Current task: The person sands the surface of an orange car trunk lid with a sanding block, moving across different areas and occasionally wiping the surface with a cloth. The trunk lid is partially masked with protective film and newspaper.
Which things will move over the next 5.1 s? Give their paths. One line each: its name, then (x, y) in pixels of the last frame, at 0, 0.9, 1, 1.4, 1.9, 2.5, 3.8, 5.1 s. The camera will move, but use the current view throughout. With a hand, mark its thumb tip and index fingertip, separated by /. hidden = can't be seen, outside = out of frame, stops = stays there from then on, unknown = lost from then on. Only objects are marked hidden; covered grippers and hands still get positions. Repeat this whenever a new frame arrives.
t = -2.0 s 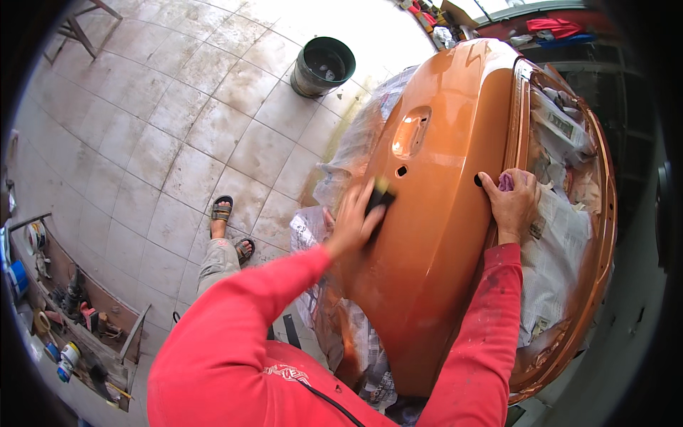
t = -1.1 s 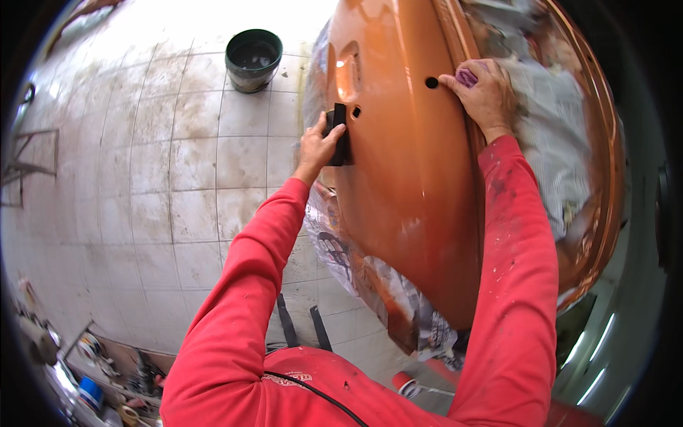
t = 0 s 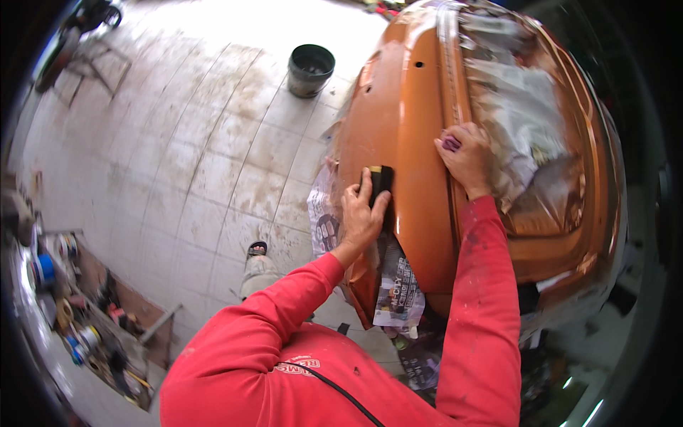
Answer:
black and yellow sanding block: (381, 184) (361, 167) (343, 161) (342, 169) (352, 208) (342, 189) (350, 185) (344, 171)
purple cloth: (451, 143) (468, 144) (461, 138) (468, 144) (476, 146) (475, 142) (480, 153) (458, 115)
left hand: (382, 187)/(362, 164) (372, 177)/(352, 161) (349, 166)/(332, 160) (347, 181)/(331, 167) (354, 214)/(340, 195) (350, 205)/(336, 185) (351, 184)/(339, 168) (343, 170)/(334, 155)
right hand: (441, 140)/(448, 137) (450, 140)/(459, 139) (445, 137)/(454, 135) (452, 142)/(459, 139) (460, 142)/(467, 140) (459, 140)/(465, 138) (465, 148)/(469, 146) (449, 118)/(451, 109)

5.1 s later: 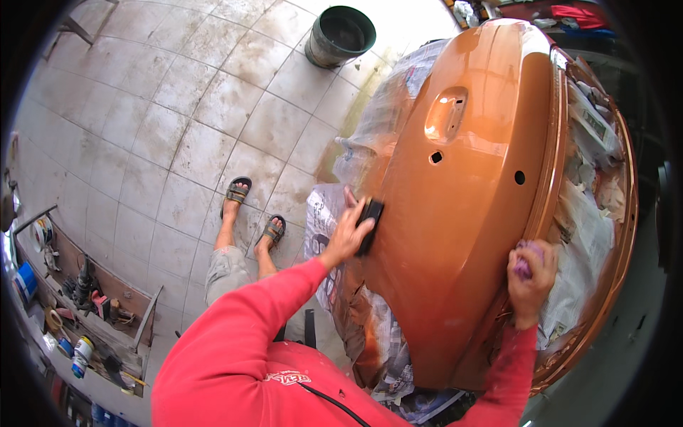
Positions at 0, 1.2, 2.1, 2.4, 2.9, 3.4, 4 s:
black and yellow sanding block: (370, 221) (398, 161) (412, 264) (436, 206) (451, 211) (473, 227) (444, 294)
purple cloth: (525, 263) (542, 220) (533, 207) (521, 198) (439, 338) (475, 346) (424, 388)
left hand: (371, 221)/(363, 195) (398, 174)/(387, 147) (404, 278)/(414, 239) (433, 221)/(434, 184) (445, 224)/(456, 191) (457, 241)/(480, 212) (437, 285)/(469, 269)
right hand: (515, 255)/(522, 253) (530, 207)/(539, 208) (519, 189)/(530, 194) (517, 194)/(524, 196) (429, 341)/(436, 340) (474, 340)/(479, 341) (422, 376)/(426, 383)

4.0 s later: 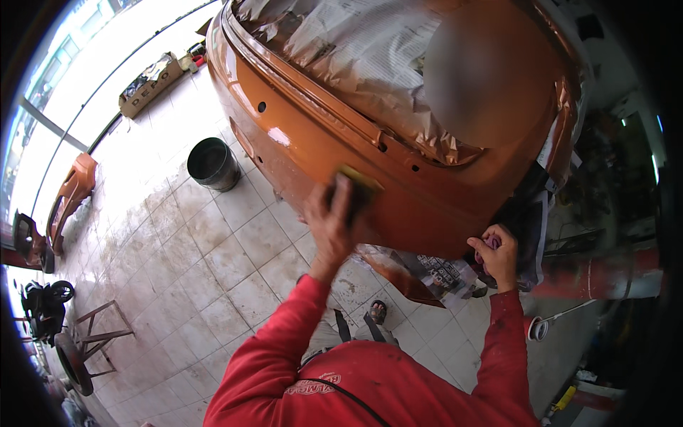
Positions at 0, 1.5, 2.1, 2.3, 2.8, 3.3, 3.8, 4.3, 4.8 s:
black and yellow sanding block: (355, 191) (385, 239) (457, 229) (424, 259) (421, 244) (454, 209) (440, 238) (363, 230) (307, 298)
purple cloth: (490, 246) (470, 241) (472, 234) (467, 239) (476, 231) (476, 223) (478, 224) (486, 239) (472, 232)
left hand: (349, 193)/(329, 165) (386, 253)/(410, 236) (446, 254)/(471, 231) (426, 269)/(448, 246) (414, 257)/(427, 227) (441, 228)/(456, 200) (439, 247)/(458, 225) (370, 234)/(356, 188) (286, 295)/(305, 275)
right hand: (470, 241)/(486, 241) (458, 241)/(471, 236) (460, 238)/(468, 230) (458, 240)/(466, 232) (468, 229)/(472, 223) (464, 224)/(469, 220) (466, 225)/(472, 222) (474, 240)/(495, 217) (464, 232)/(469, 214)

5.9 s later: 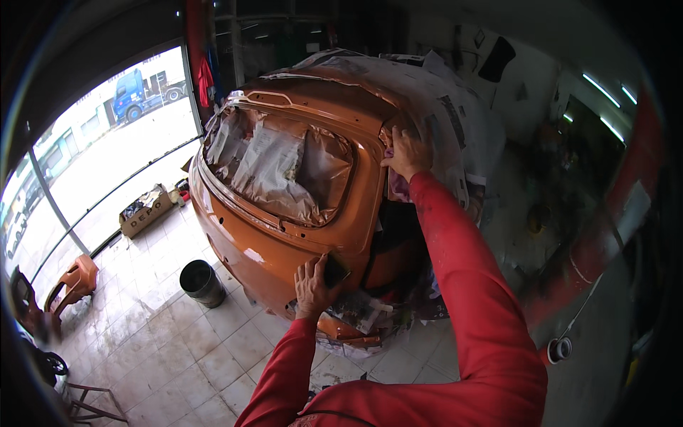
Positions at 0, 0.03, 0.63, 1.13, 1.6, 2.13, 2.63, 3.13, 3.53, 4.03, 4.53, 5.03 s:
black and yellow sanding block: (333, 271) (336, 272) (333, 269) (332, 272) (328, 277) (337, 288) (352, 256) (350, 263) (344, 276) (325, 284) (274, 265) (267, 248)
purple cloth: (396, 177) (401, 174) (435, 112) (446, 199) (360, 295) (368, 294) (357, 301) (361, 303) (365, 304) (369, 306) (375, 302) (376, 308)
left hand: (341, 282)/(323, 255) (343, 281)/(325, 255) (342, 280)/(324, 254) (343, 282)/(322, 255) (335, 291)/(323, 261) (343, 298)/(334, 269) (356, 270)/(346, 241) (351, 278)/(346, 248) (350, 285)/(342, 255) (323, 285)/(300, 266) (283, 271)/(261, 258) (281, 253)/(259, 242)
right hand: (379, 161)/(391, 133) (388, 154)/(397, 131) (432, 111)/(439, 112) (440, 185)/(443, 180) (350, 293)/(356, 282) (358, 295)/(360, 283) (351, 298)/(349, 291) (353, 293)/(350, 292) (355, 297)/(355, 291) (358, 293)/(361, 288) stops

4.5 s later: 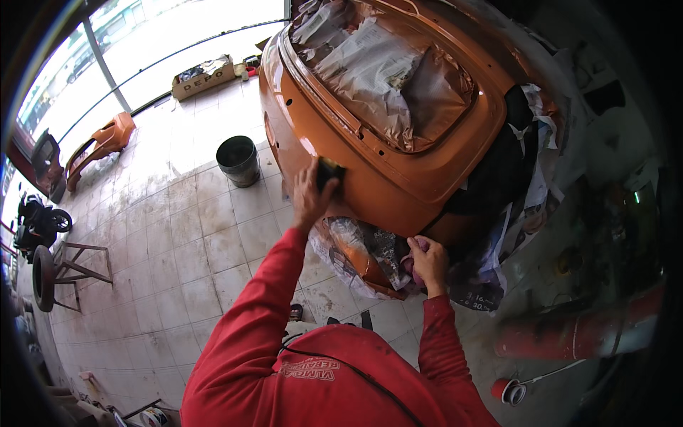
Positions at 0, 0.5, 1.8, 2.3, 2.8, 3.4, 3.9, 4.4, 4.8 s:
black and yellow sanding block: (329, 174) (330, 154) (386, 219) (371, 207) (349, 192) (319, 136) (327, 135) (310, 143) (324, 186)
purple cloth: (414, 259) (413, 267) (422, 265) (427, 267) (424, 266) (421, 264) (420, 264) (419, 266) (428, 265)
left hand: (336, 184)/(318, 161) (343, 165)/(324, 143) (384, 224)/(373, 189) (367, 214)/(351, 183) (352, 198)/(335, 169) (326, 143)/(306, 124) (334, 143)/(317, 126) (323, 151)/(303, 132) (322, 185)/(303, 176)
right hand: (408, 239)/(414, 240) (407, 244)/(410, 237) (420, 240)/(424, 242) (424, 242)/(427, 245) unknown

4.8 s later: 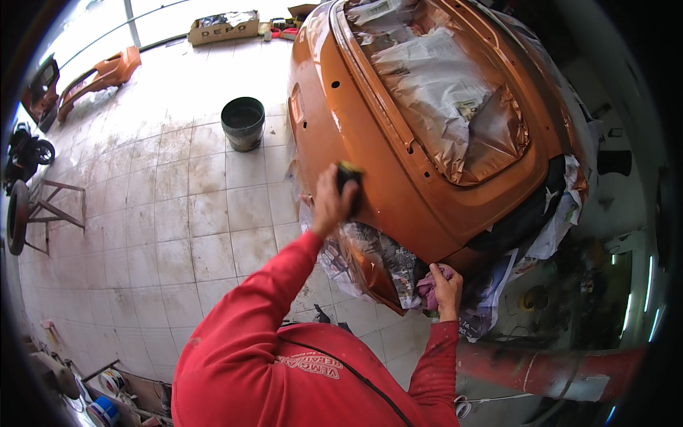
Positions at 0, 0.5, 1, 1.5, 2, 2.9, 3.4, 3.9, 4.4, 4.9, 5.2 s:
black and yellow sanding block: (348, 184) (323, 187) (359, 206) (325, 180) (334, 182) (372, 214) (372, 212) (335, 193) (378, 209) (343, 210) (350, 203)
purple cloth: (430, 286) (432, 287) (428, 289) (429, 286) (426, 283) (425, 281) (431, 279) (432, 281) (446, 285) stops
left hand: (347, 183)/(328, 166) (320, 172)/(307, 178) (358, 206)/(329, 195) (329, 175)/(313, 166) (338, 180)/(319, 171) (379, 221)/(365, 199) (375, 220)/(364, 197) (341, 193)/(320, 188) (376, 211)/(361, 198) (349, 209)/(330, 199) (359, 213)/(352, 201)
right hand: (429, 264)/(429, 267) (430, 263)/(432, 272) (424, 266)/(428, 271) (428, 262)/(433, 274) (423, 259)/(425, 264) (422, 259)/(422, 262) (426, 258)/(423, 261) (426, 256)/(425, 262) (440, 255)/(441, 268) stops

